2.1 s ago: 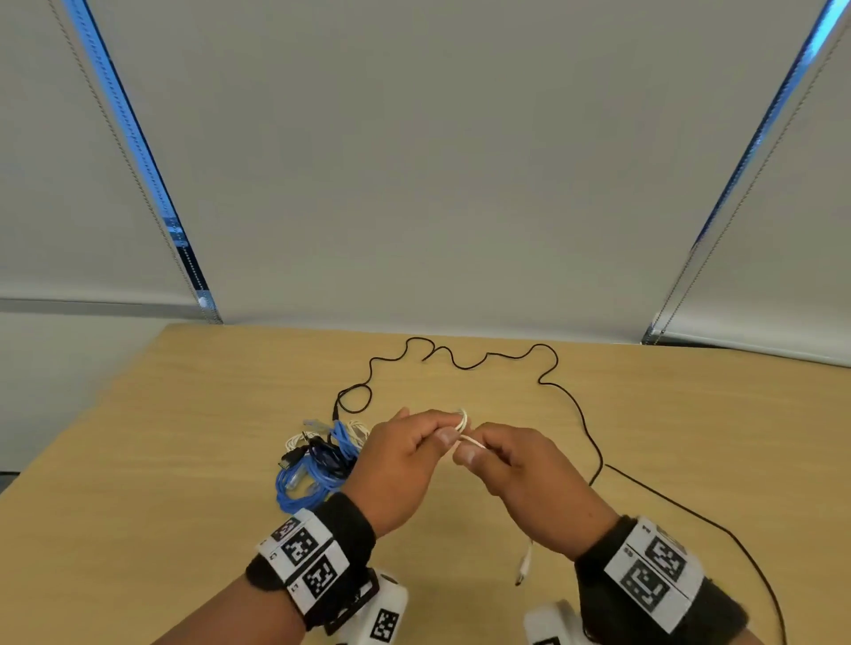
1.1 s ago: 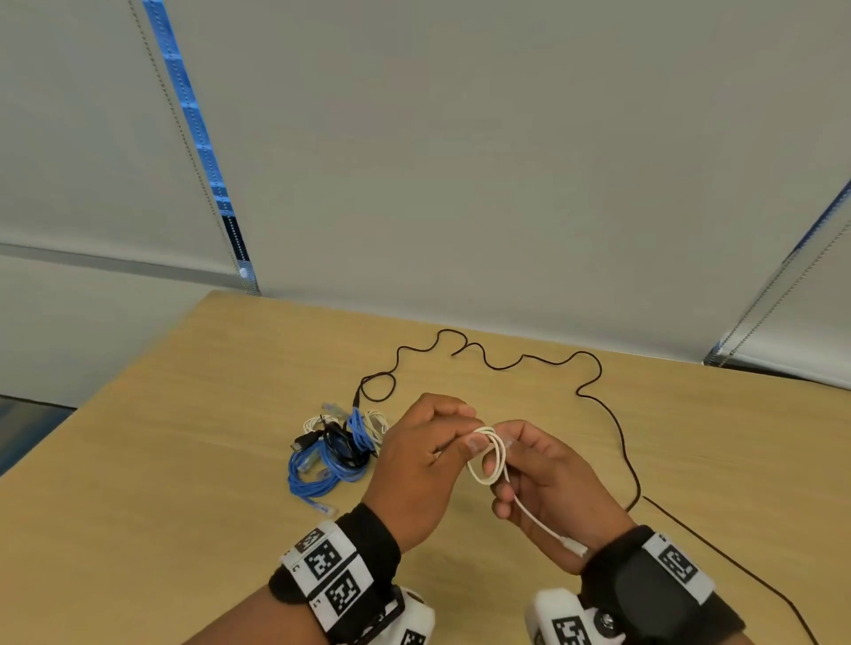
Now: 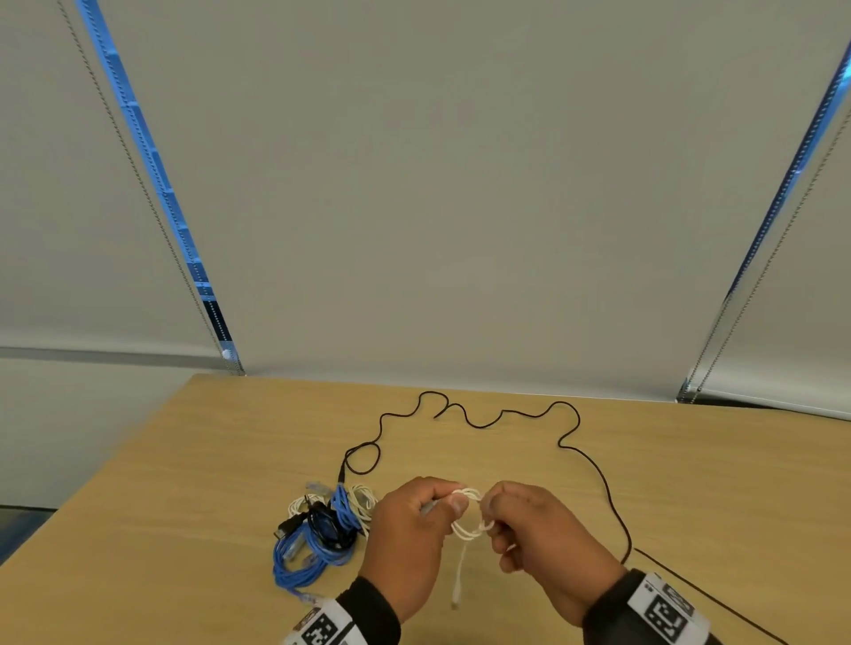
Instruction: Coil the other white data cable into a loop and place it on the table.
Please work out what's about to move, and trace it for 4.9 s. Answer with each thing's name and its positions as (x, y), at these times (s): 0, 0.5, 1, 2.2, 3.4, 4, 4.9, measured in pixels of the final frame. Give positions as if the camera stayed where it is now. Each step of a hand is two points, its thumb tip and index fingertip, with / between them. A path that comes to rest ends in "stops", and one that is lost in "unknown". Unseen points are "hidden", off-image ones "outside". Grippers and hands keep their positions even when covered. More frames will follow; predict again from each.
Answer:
short white data cable: (468, 513) (442, 480) (453, 517) (415, 500) (473, 529) (455, 540) (354, 507)
left hand: (459, 493)/(472, 491) (432, 467)/(446, 471) (442, 506)/(456, 513) (406, 483)/(412, 482) (471, 524)/(468, 530) (456, 534)/(448, 541) (325, 496)/(336, 473)
right hand: (482, 509)/(483, 524) (477, 494)/(482, 513) (481, 511)/(479, 512) (448, 587)/(429, 577) (500, 528)/(491, 524) (477, 539)/(467, 558) (532, 553)/(526, 551)

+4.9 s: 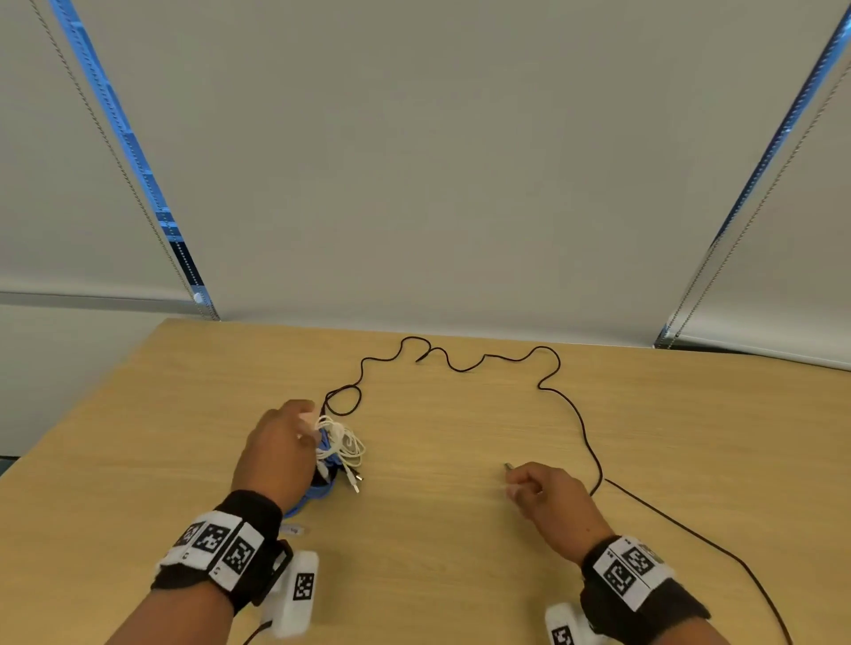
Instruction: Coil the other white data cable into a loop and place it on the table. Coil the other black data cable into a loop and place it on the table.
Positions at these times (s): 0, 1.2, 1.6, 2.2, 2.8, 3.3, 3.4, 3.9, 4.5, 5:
short white data cable: (335, 443) (360, 531) stops
long thin black data cable: (485, 356) (490, 432) (495, 393) (469, 424) (466, 426) (492, 409) (484, 400) (465, 443) (468, 450) (436, 425)
left hand: (305, 432)/(316, 411) (473, 493)/(476, 457) (354, 395)/(371, 416) (434, 422)/(448, 449) (435, 417)/(453, 439) (407, 431)/(400, 453) (379, 392)/(388, 414) (442, 421)/(469, 424) (445, 428)/(450, 462) (431, 411)/(451, 416)
right hand: (510, 484)/(504, 482) (535, 427)/(528, 427) (650, 392)/(642, 398) (458, 445)/(452, 456) (470, 432)/(459, 376) (569, 370)/(562, 384) (562, 380)/(555, 394) (481, 440)/(461, 455) (499, 417)/(489, 435) (452, 480)/(451, 496)

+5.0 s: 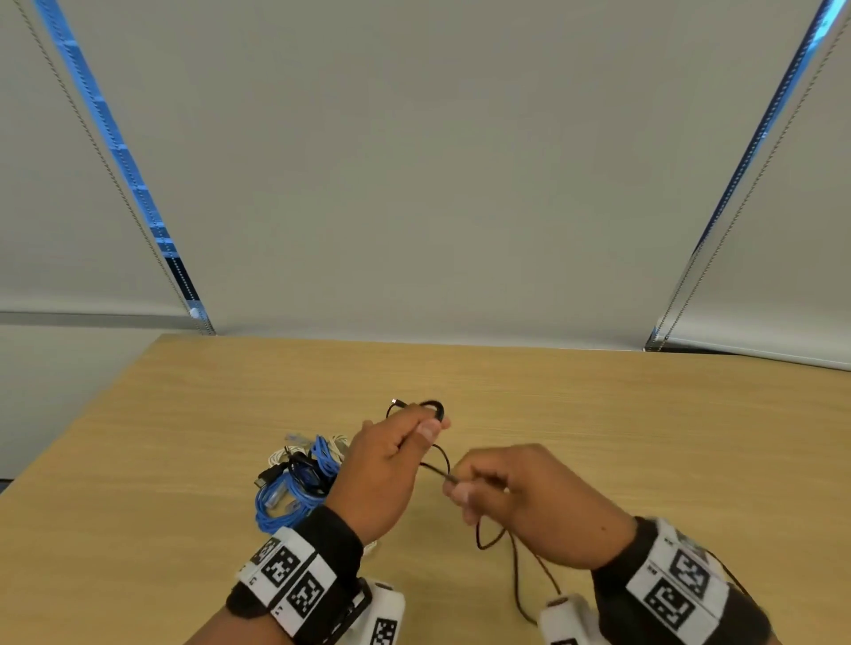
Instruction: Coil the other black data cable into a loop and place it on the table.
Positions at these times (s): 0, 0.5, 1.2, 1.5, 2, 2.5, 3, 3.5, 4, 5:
long thin black data cable: (435, 432) (469, 448) (361, 388) (426, 391) (467, 458) (446, 454) (406, 417) (476, 479) (470, 469) (454, 408)
left hand: (430, 418)/(450, 422) (452, 430)/(456, 468) (360, 367)/(375, 381) (419, 370)/(438, 392) (448, 433)/(479, 465) (425, 427)/(434, 454) (404, 411)/(428, 406) (456, 461)/(469, 496) (456, 453)/(462, 491) (451, 417)/(476, 414)
right hand: (453, 484)/(452, 500) (481, 415)/(475, 435) (462, 519)/(458, 534) (433, 486)/(426, 432) (473, 432)/(471, 417) (473, 441)/(466, 425) (441, 512)/(431, 515) (472, 432)/(461, 447) (464, 415)/(459, 441) (467, 469)/(444, 469)

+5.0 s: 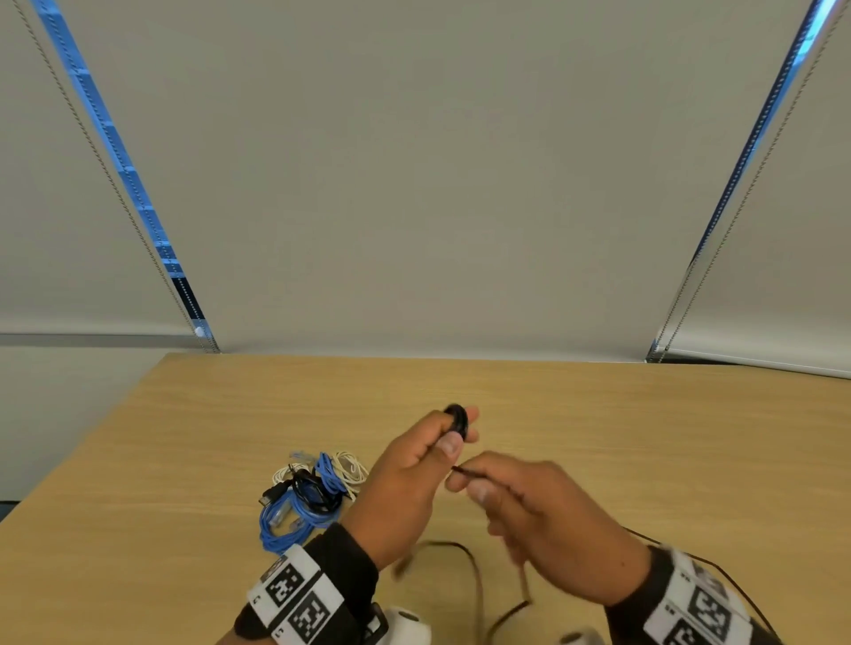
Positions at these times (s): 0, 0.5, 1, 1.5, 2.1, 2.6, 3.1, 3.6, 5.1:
long thin black data cable: (456, 424) (488, 469) (426, 425) (444, 424) (501, 462) (474, 463) (459, 454) (446, 475) (440, 470)
left hand: (453, 434)/(478, 429) (464, 439)/(470, 487) (390, 390)/(412, 423) (443, 427)/(463, 431) (494, 465)/(508, 494) (442, 440)/(469, 436) (433, 435)/(461, 441) (420, 449)/(437, 465) (418, 448)/(436, 457)
right hand: (470, 485)/(447, 486) (489, 442)/(474, 452) (484, 451)/(466, 468) (463, 502)/(441, 507) (506, 424)/(495, 446) (507, 429)/(502, 435) (482, 467)/(468, 469) (471, 475)/(478, 503) (470, 479)/(448, 476)

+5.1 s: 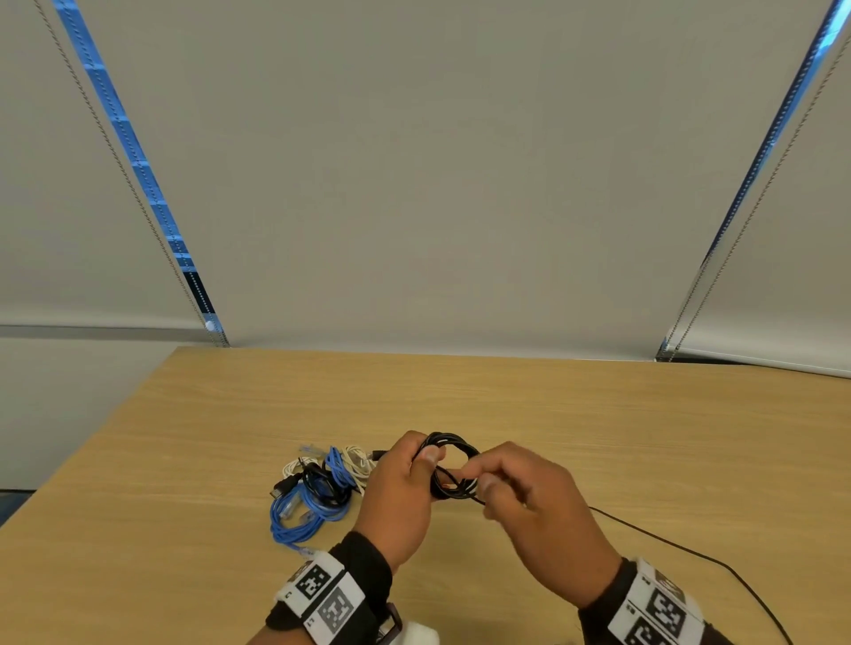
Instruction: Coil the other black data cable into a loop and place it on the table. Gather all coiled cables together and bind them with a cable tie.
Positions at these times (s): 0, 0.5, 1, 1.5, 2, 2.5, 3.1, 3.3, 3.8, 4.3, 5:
long thin black data cable: (451, 465) (441, 448) (473, 476) (480, 508) (452, 487) (463, 495) (426, 525) (407, 536) (273, 581) (260, 557) (340, 536)
small blue coiled network cable: (339, 467) (339, 467) (339, 467) (339, 467) (339, 467) (339, 467) (339, 467) (339, 467) (335, 470) (354, 452) (351, 487)
left hand: (429, 443)/(446, 452) (415, 434)/(429, 446) (454, 455)/(462, 481) (483, 482)/(494, 487) (448, 470)/(443, 464) (457, 489)/(458, 464) (417, 516)/(426, 497) (395, 529)/(400, 524) (267, 566)/(275, 576) (267, 539)/(276, 545) (345, 509)/(355, 497)
right hand: (482, 475)/(460, 472) (471, 490)/(476, 503) (455, 527)/(440, 527) (485, 464)/(473, 474) (463, 501)/(454, 495) (465, 511)/(476, 521) (461, 508)/(464, 521) (437, 509)/(438, 524) (334, 487)/(352, 469) (338, 467)/(350, 468) (358, 512)/(346, 513)

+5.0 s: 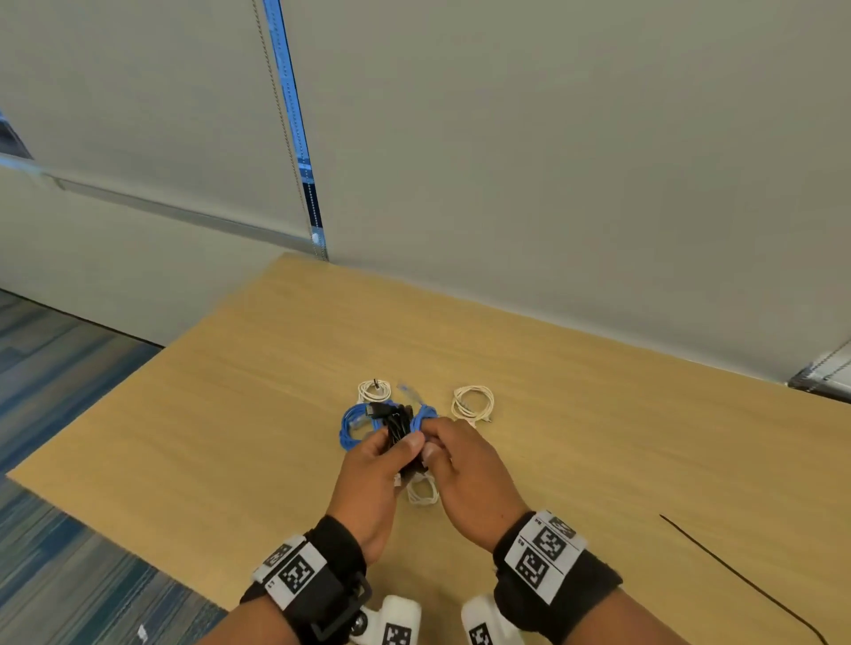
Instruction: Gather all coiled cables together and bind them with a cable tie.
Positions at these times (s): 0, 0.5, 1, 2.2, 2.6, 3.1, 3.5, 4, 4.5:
long thin black data cable: (406, 459) (367, 450) (345, 442) (372, 451) (278, 456) (244, 467) (259, 451) (335, 457) (339, 470)
thick black coiled cable: (396, 422) (368, 425) (344, 415) (373, 430) (273, 437) (238, 445) (253, 439) (330, 444) (335, 456)
small blue coiled network cable: (424, 419) (396, 447) (376, 433) (391, 450) (297, 455) (264, 462) (280, 453) (353, 455) (361, 468)
cream coiled cable: (473, 403) (473, 403) (471, 410) (404, 460) (315, 449) (281, 454) (297, 453) (364, 442) (365, 460)
large blue coiled network cable: (356, 426) (356, 426) (356, 426) (356, 426) (367, 424) (349, 426) (342, 423) (381, 446) (385, 461)
left hand: (416, 437)/(425, 429) (393, 443)/(401, 432) (366, 427)/(371, 425) (402, 458)/(412, 445) (301, 447)/(315, 438) (263, 452)/(280, 443) (290, 442)/(295, 437) (360, 458)/(371, 450) (369, 473)/(379, 459)
right hand: (428, 444)/(416, 441) (438, 435)/(416, 432) (463, 430)/(471, 412) (405, 479)/(405, 468) (384, 429)/(394, 428) (356, 441)/(366, 431) (343, 435)/(369, 448) (383, 464)/(393, 488) (385, 474)/(400, 489)

